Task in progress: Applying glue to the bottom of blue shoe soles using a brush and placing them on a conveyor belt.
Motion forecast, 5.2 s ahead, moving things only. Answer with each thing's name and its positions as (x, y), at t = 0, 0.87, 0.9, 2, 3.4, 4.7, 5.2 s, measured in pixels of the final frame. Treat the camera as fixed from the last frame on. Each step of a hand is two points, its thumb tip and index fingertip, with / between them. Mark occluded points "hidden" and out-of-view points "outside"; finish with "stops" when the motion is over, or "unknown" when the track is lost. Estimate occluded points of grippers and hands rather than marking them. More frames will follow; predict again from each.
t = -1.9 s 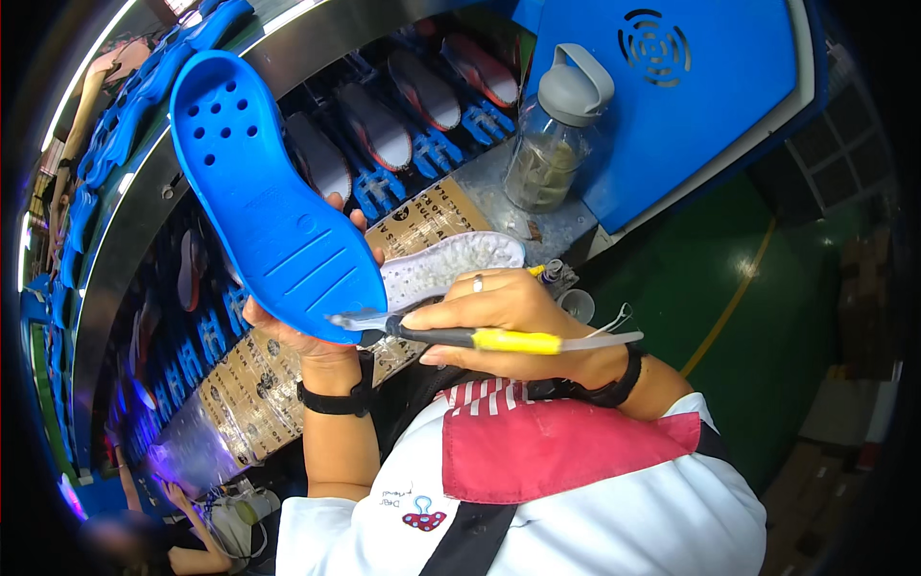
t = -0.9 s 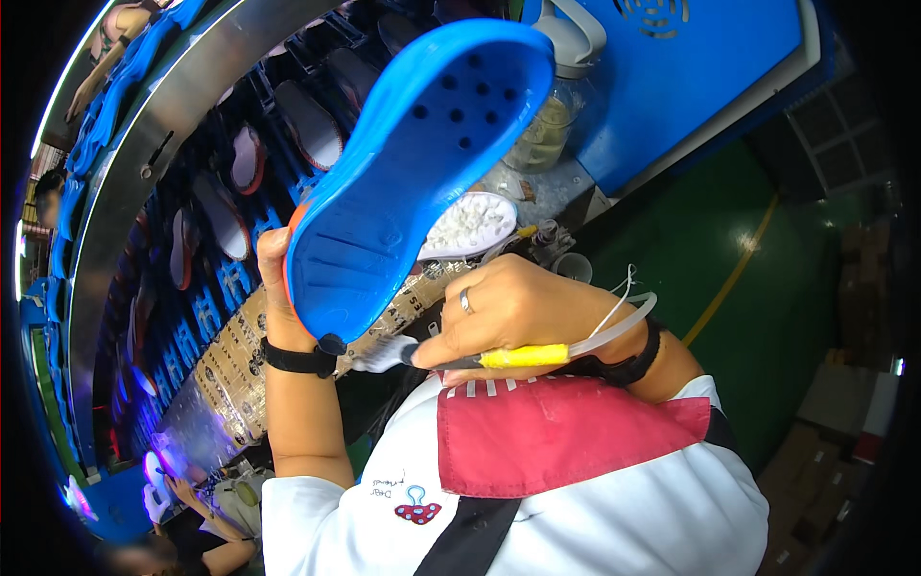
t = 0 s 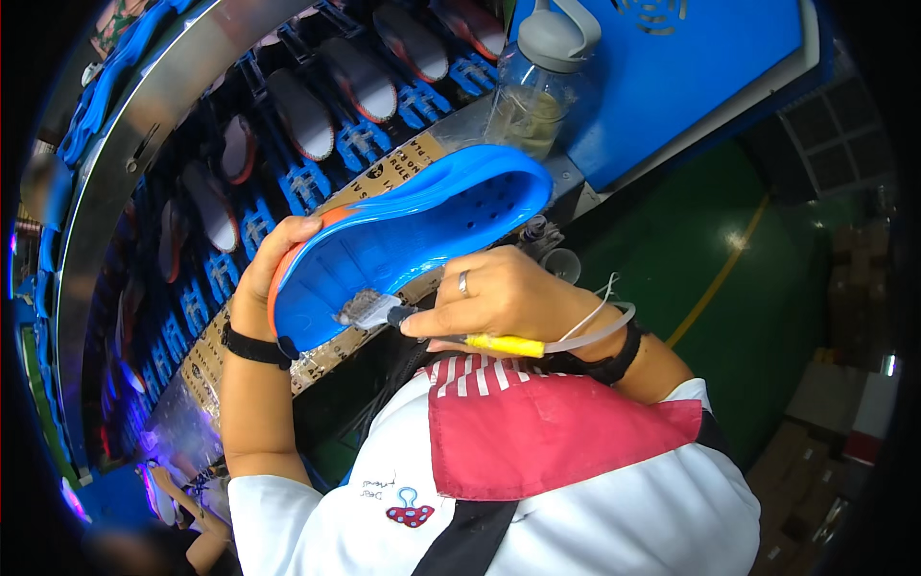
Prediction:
glue brush with yellow and black handle: (446, 333) (554, 221) (563, 220) (559, 237) (571, 251) (519, 231) (439, 305)
blue shoe sole with orange trim: (403, 242) (274, 79) (258, 49) outside stops
blue shoe sole with orange trim: hidden outside outside outside outside (347, 168) (332, 206)
left hand: (305, 215)/(353, 212) (201, 137)/(279, 67) (185, 102)/(272, 29) (173, 15)/outside outside (329, 232)/(400, 188) (340, 284)/(391, 237)
right hand: (440, 348)/(416, 338) (521, 250)/(524, 207) (535, 245)/(537, 203) (542, 255)/(549, 222) (544, 269)/(554, 230) (485, 235)/(492, 196) (397, 313)/(378, 285)

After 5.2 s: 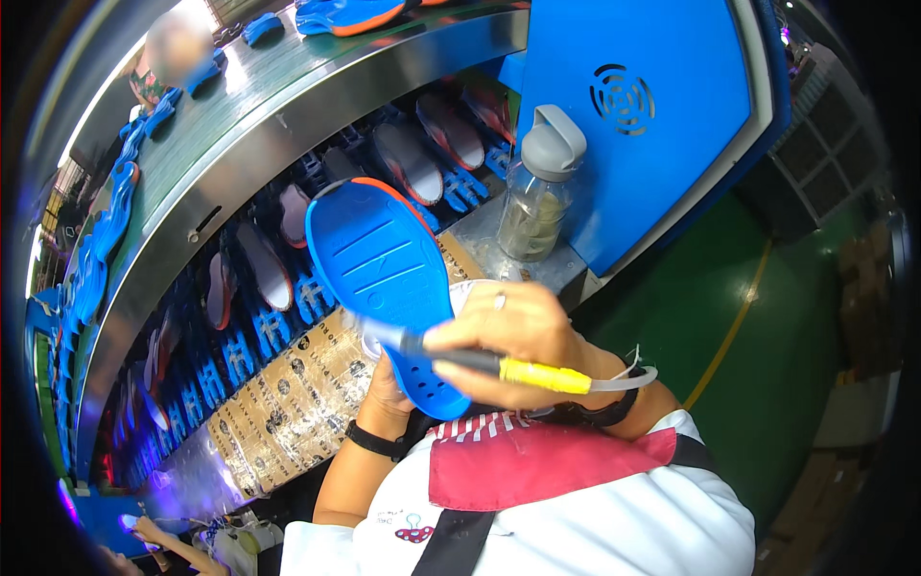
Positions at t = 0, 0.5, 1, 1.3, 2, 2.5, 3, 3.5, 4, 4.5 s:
glue brush with yellow and black handle: (472, 360) (423, 405) (419, 408) (423, 407) (424, 420) (451, 406) (467, 370) (452, 356) (366, 383) (378, 395)
blue shoe sole with orange trim: (389, 288) (320, 291) (256, 309) (264, 286) (415, 328) (402, 354) (317, 337) (370, 349) (354, 295) (315, 291)
left hand: (390, 349)/(430, 315) (315, 355)/(381, 307) (274, 366)/(335, 301) (270, 349)/(343, 305) (367, 330)/(386, 350) (358, 350)/(371, 365) (284, 354)/(331, 325) (328, 369)/(381, 345) (314, 348)/(358, 306) (284, 360)/(348, 288)
right hand: (443, 366)/(434, 345) (411, 402)/(399, 383) (408, 439)/(381, 409) (412, 433)/(390, 412) (427, 432)/(405, 420) (445, 425)/(423, 409) (459, 393)/(440, 367) (432, 371)/(424, 347) (360, 369)/(350, 349) (363, 407)/(352, 384)

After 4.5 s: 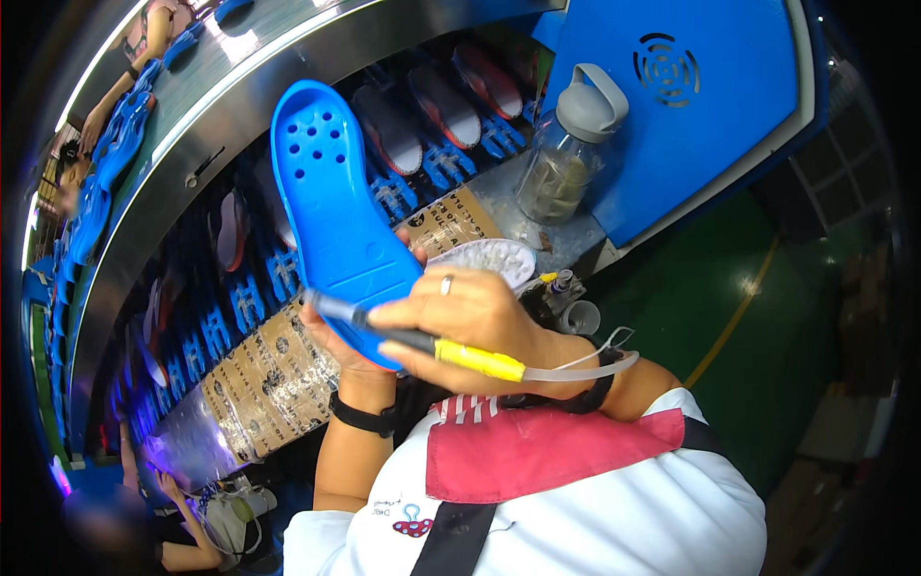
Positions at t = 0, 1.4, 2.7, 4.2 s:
glue brush with yellow and black handle: (414, 338) (457, 376) (467, 390) (606, 295)
blue shoe sole with orange trim: (343, 228) (363, 218) (403, 320) outside
left hand: (303, 301)/(377, 227) (269, 290)/(358, 231) (322, 285)/(365, 288) outside
right hand: (395, 352)/(386, 324) (447, 400)/(431, 381) (456, 400)/(442, 390) (579, 312)/(586, 277)

